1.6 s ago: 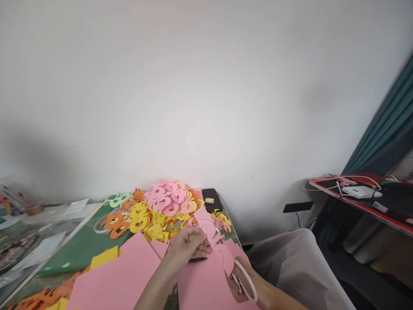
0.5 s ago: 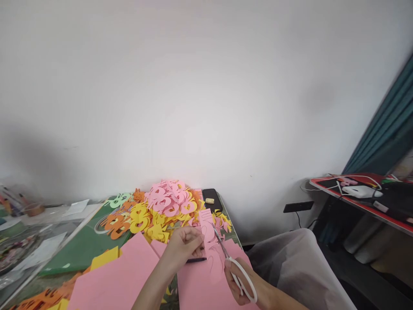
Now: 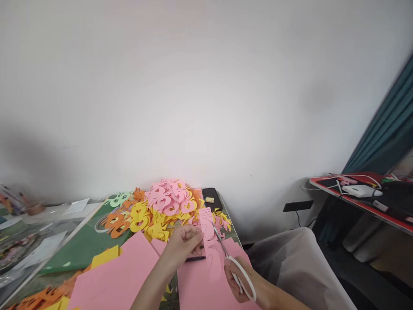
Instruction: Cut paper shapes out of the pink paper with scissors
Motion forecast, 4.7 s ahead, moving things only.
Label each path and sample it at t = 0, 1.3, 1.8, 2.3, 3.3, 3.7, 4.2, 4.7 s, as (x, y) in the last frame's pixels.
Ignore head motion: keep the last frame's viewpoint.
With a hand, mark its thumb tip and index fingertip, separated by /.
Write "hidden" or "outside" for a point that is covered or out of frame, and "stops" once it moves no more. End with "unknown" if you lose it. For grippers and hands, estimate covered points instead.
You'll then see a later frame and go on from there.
pink paper cutout piece: (210, 240) (206, 237) (204, 237) (202, 237) (201, 237) (200, 237) (199, 235) (196, 232)
left hand: (207, 233)/(203, 238) (206, 230)/(202, 237) (204, 231)/(201, 237) (202, 231)/(199, 235) (200, 231)/(197, 234) (200, 233)/(198, 237) (199, 231)/(197, 235) (193, 226)/(191, 233)
right hand: (226, 258)/(235, 285) (226, 256)/(235, 283) (226, 258)/(235, 287) (225, 257)/(236, 283) (224, 259)/(237, 286) (225, 262)/(238, 290) (224, 260)/(236, 284) (221, 266)/(236, 283)

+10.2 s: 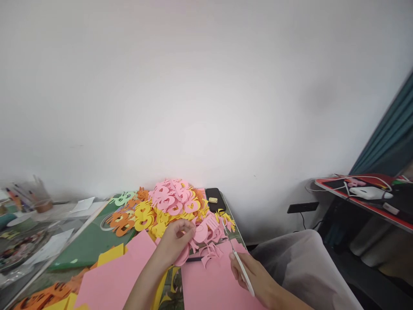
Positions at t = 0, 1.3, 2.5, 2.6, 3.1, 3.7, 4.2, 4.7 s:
white-handled scissors: hidden (231, 266) (231, 268) (231, 268) (232, 267) (232, 268) (231, 268) (214, 259)
pink paper cutout piece: (200, 234) (200, 233) (200, 242) (200, 242) (201, 242) (201, 244) (201, 244) (191, 234)
left hand: (198, 229)/(196, 235) (202, 229)/(196, 239) (206, 234)/(202, 246) (205, 234)/(201, 246) (207, 235)/(201, 246) (207, 235)/(200, 247) (206, 235)/(200, 246) (196, 228)/(191, 238)

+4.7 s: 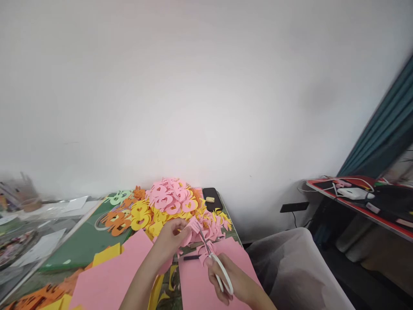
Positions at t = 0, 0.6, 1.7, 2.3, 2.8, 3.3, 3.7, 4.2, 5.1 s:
white-handled scissors: (212, 257) (215, 261) (215, 265) (213, 266) (211, 266) (211, 265) (230, 250) (218, 257) (220, 255)
pink paper cutout piece: (190, 232) (189, 237) (188, 239) (186, 240) (189, 243) (188, 242) (208, 214) (194, 221) (196, 225)
left hand: (195, 226)/(190, 236) (194, 229)/(187, 239) (193, 230)/(188, 243) (191, 231)/(187, 241) (194, 233)/(189, 244) (194, 234)/(186, 245) (202, 219)/(184, 208) (209, 223)/(209, 229) (214, 225)/(211, 227)
right hand: (208, 257)/(215, 285) (216, 264)/(223, 286) (213, 268)/(225, 294) (213, 267)/(219, 288) (214, 267)/(216, 298) (214, 268)/(215, 294) (227, 247)/(223, 275) (218, 263)/(217, 290) (210, 265)/(204, 262)

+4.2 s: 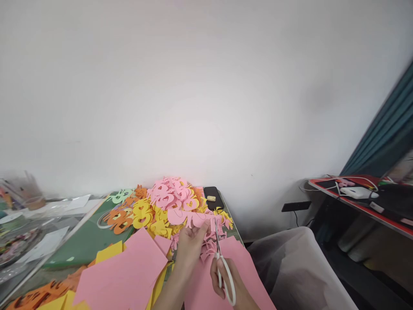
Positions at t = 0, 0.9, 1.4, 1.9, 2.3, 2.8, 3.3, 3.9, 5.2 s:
pink paper cutout piece: (196, 220) (198, 224) (195, 225) (194, 222) (191, 220) (191, 223) (192, 219) (206, 211) (212, 207)
left hand: (211, 221)/(210, 228) (215, 223)/(213, 226) (214, 222)/(207, 219) (211, 223)/(205, 223) (208, 225)/(197, 234) (209, 228)/(200, 231) (207, 227)/(196, 243) (215, 229)/(210, 242) (207, 224)/(204, 229)
right hand: (219, 262)/(219, 288) (211, 263)/(206, 261) unknown

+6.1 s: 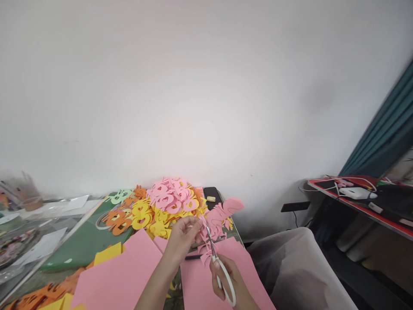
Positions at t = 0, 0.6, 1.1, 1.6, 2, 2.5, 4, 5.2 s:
pink paper cutout piece: (217, 216) (217, 219) (214, 217) (218, 225) (219, 227) (221, 226) (221, 230) (217, 229)

